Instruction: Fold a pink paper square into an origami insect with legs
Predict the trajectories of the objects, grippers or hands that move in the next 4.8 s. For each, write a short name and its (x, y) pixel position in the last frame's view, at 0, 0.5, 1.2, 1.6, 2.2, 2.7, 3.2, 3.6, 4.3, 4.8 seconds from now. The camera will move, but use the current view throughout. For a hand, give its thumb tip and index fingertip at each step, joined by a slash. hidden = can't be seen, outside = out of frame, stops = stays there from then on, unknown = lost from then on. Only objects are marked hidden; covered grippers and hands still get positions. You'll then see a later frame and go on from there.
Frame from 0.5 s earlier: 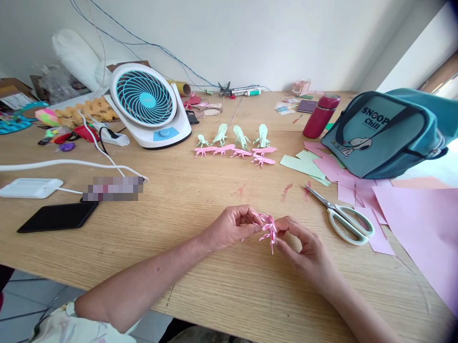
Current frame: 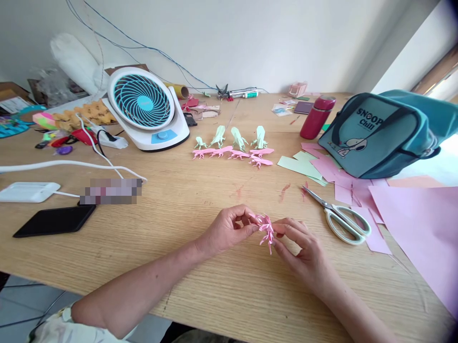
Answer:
pink origami insect front section with legs: (264, 225) (260, 223) (252, 230) (248, 229) (249, 230) (248, 225) (250, 220) (255, 220) (257, 225) (259, 229)
pink origami insect rear section with legs: (270, 235) (272, 235) (269, 236) (267, 236) (271, 240) (267, 236) (280, 226) (282, 228) (283, 232) (281, 235)
left hand: (263, 227)/(257, 226) (263, 229)/(255, 227) (266, 237)/(263, 222) (265, 235)/(263, 234) (266, 236)/(265, 235) (268, 233)/(258, 227) (247, 202)/(263, 214) (256, 218)/(264, 215) (262, 233)/(265, 216) (262, 236)/(271, 222)
right hand: (272, 238)/(264, 234) (272, 240)/(263, 239) (272, 239)/(261, 236) (267, 241)/(262, 243) (268, 240)/(267, 246) (270, 238)/(267, 236) (284, 229)/(278, 224) (283, 232)/(277, 228) (278, 237)/(274, 234) (277, 237)/(270, 234)

